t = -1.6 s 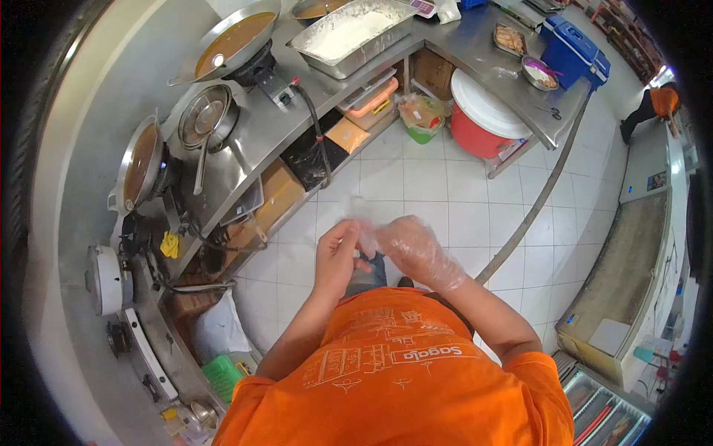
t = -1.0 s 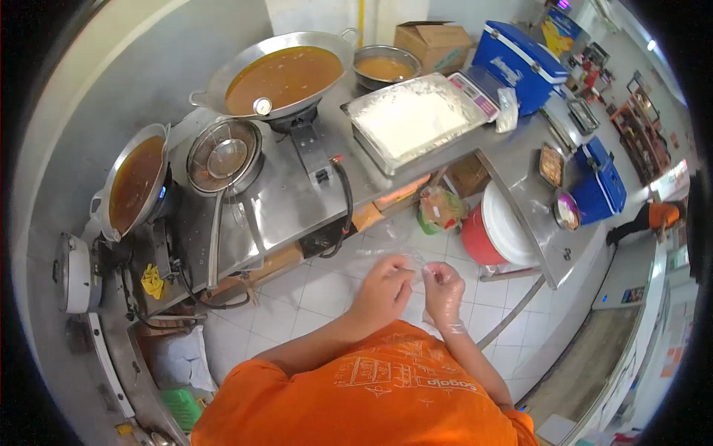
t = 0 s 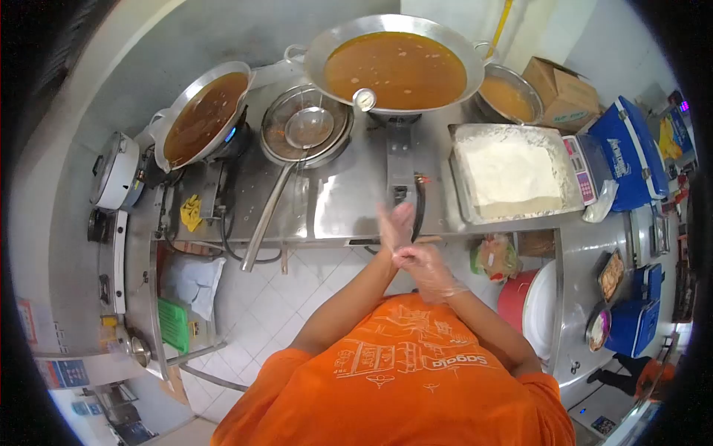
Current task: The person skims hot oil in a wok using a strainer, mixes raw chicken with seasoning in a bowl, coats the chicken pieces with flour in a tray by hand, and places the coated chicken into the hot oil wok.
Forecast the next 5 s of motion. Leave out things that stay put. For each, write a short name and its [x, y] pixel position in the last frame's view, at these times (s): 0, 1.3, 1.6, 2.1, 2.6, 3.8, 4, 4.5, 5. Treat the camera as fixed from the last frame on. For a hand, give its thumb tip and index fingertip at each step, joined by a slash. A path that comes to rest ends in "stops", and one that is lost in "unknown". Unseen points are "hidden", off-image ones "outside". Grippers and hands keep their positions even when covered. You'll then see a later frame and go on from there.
small metal mesh skimmer: [309, 128] [309, 128] [309, 128] [309, 128] [306, 130] [390, 72] [366, 67] [330, 55] [295, 118]
left hand: [379, 206]/[402, 200] [493, 210]/[542, 214] [374, 223]/[403, 208] [246, 263]/[269, 248] [238, 237]/[254, 234] [202, 224]/[211, 225] [199, 235]/[204, 235] [254, 257]/[266, 255] [268, 296]/[279, 301]
right hand: [397, 263]/[395, 264] [404, 227]/[398, 240] [391, 206]/[392, 210] [392, 192]/[395, 198] [309, 176]/[315, 165] [404, 92]/[405, 91] [382, 88]/[378, 83] [370, 80]/[369, 70] [349, 159]/[331, 133]

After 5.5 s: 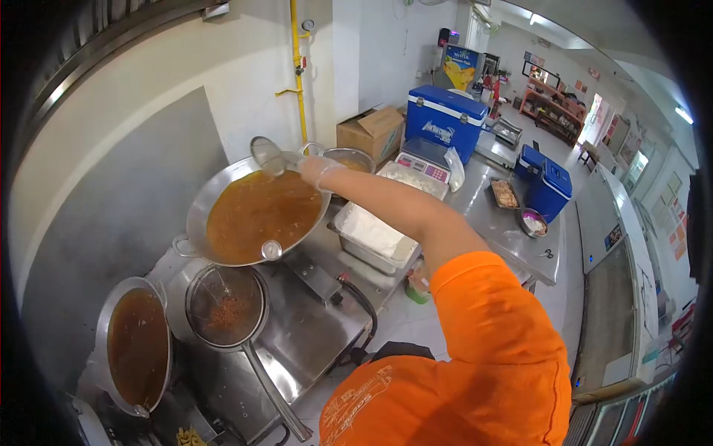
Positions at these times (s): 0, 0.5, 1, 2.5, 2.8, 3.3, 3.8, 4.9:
small metal mesh skimmer: [269, 156] [274, 216] [222, 235] [254, 294] stops
steel mixing bowl of chicken and seasoning: [533, 223] [533, 223] [533, 223] [533, 223] [533, 223] [533, 223] [539, 227] [511, 206]
pink plastic spoon: [530, 216] [530, 216] [530, 216] [530, 216] [530, 216] [530, 216] [539, 220] [494, 204]
left hand: [303, 408]/[313, 410] [301, 418]/[310, 419] [233, 369]/[237, 355] [391, 280]/[375, 271] [476, 218]/[475, 218] [476, 212]/[481, 218] [506, 216]/[506, 211] [507, 207]/[492, 202]
right hand: [305, 175]/[307, 174] [320, 205]/[323, 206] [280, 230]/[269, 228] [428, 286]/[406, 263] [477, 221]/[471, 212] [527, 225]/[523, 228] [538, 235]/[537, 240] [523, 216]/[524, 217]

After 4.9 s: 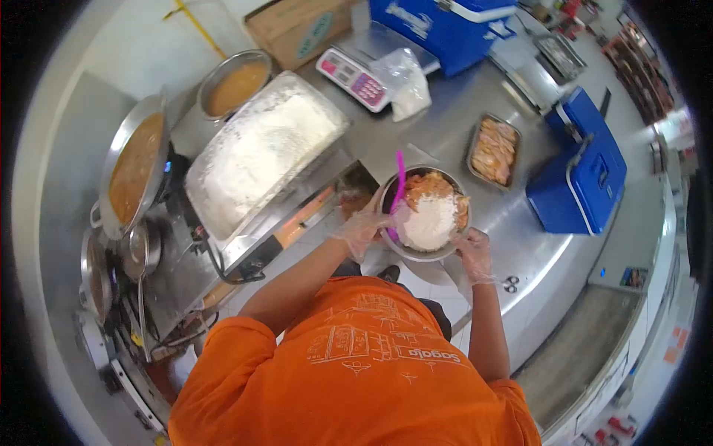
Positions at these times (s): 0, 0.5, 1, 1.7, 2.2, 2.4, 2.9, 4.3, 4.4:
steel mixing bowl of chicken and seasoning: [424, 213] [267, 183] [163, 199] [205, 165] [236, 158] [225, 155] [242, 156] [235, 137] [236, 138]
pink plastic spoon: [399, 192] [241, 185] [155, 192] [182, 156] [222, 135] [222, 155] [223, 155] [236, 104] [235, 102]
left hand: [397, 222]/[390, 188] [255, 213]/[249, 187] [154, 223]/[162, 199] [200, 199]/[195, 190] [240, 194]/[220, 184] [227, 184]/[214, 177] [240, 182]/[231, 178] [230, 160]/[223, 157] [232, 162]/[225, 159]
right hand: [454, 238]/[455, 239] [280, 164]/[272, 153] [137, 176]/[131, 174] [186, 129]/[172, 130] [248, 124]/[235, 120] [245, 141]/[237, 138] [240, 146]/[237, 144] [243, 93]/[247, 94] [241, 92]/[245, 93]

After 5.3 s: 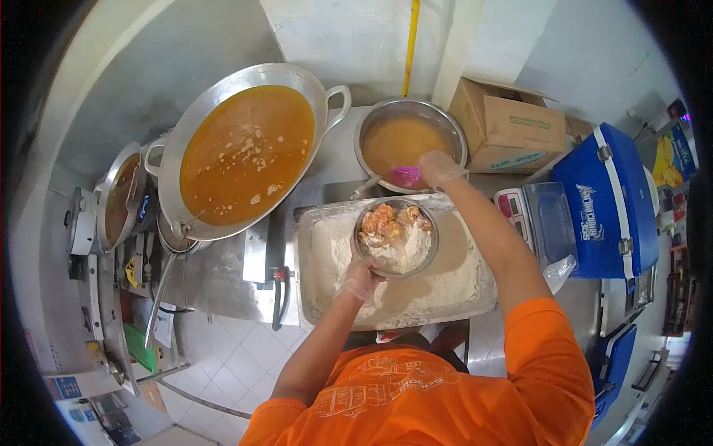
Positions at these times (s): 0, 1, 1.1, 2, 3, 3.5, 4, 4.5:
steel mixing bowl of chicken and seasoning: [396, 236] [395, 237] [396, 236] [398, 237] [391, 238] [390, 253] [375, 242] [448, 328]
pink plastic spoon: [407, 175] [415, 172] [409, 175] [414, 199] [412, 192] [422, 251] [391, 250] [459, 344]
left hand: [376, 265]/[365, 239] [376, 263]/[361, 237] [377, 262]/[361, 238] [379, 260]/[368, 239] [366, 264]/[360, 238] [355, 265]/[373, 235] [345, 237]/[370, 232] [438, 318]/[446, 305]
right hand: [428, 169]/[429, 170] [434, 168]/[437, 169] [427, 169]/[429, 170] [438, 200]/[439, 193] [430, 195]/[430, 194] [425, 282]/[435, 274] [373, 276]/[394, 263] [448, 356]/[450, 354]

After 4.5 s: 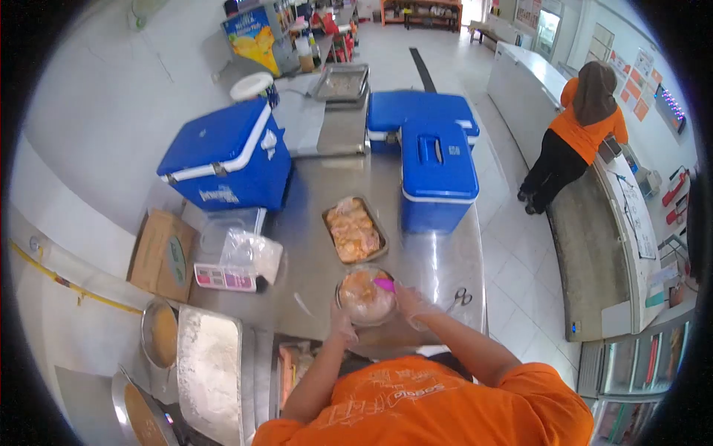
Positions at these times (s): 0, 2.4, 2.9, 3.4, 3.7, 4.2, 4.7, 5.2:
steel mixing bowl of chicken and seasoning: [368, 295] [446, 239] [449, 236] [451, 233] [455, 231] [450, 235] [453, 232] [455, 229]
pink plastic spoon: [385, 285] [441, 229] [445, 231] [470, 232] [468, 253] [464, 225] [464, 224] [445, 216]
left hand: [353, 306]/[346, 296] [428, 235]/[424, 224] [421, 227]/[415, 224] [429, 242]/[431, 246] [433, 239]/[435, 243] [428, 246]/[430, 248] [425, 220]/[422, 219] [431, 207]/[431, 207]
right hand: [396, 297]/[396, 295] [460, 227]/[452, 219] [455, 230]/[453, 225] [475, 231]/[481, 228] [470, 249]/[474, 251] [478, 229]/[483, 232] [471, 224]/[474, 226] [455, 217]/[458, 219]

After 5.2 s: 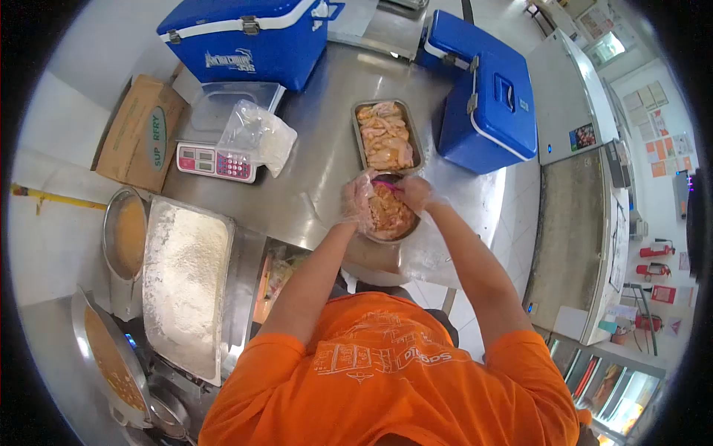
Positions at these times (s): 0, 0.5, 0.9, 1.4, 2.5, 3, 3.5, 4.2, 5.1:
pink plastic spoon: [387, 185] [398, 216] [403, 226] [404, 194] [400, 237] [408, 199] [389, 225] [388, 204] [387, 224]
left hand: [365, 176]/[371, 171] [380, 180]/[381, 174] [363, 228]/[359, 223] [369, 216]/[372, 198] [364, 233]/[355, 226] [365, 217]/[360, 203] [360, 202]/[358, 190] [357, 221]/[353, 211] [355, 199]/[359, 193]
right hand: [397, 191]/[402, 193] [401, 234]/[406, 229] [414, 239]/[418, 235] [412, 201]/[407, 197] [408, 245]/[413, 246] [410, 201]/[413, 203] [401, 241]/[402, 232] [396, 215]/[399, 214] [400, 235]/[404, 230]

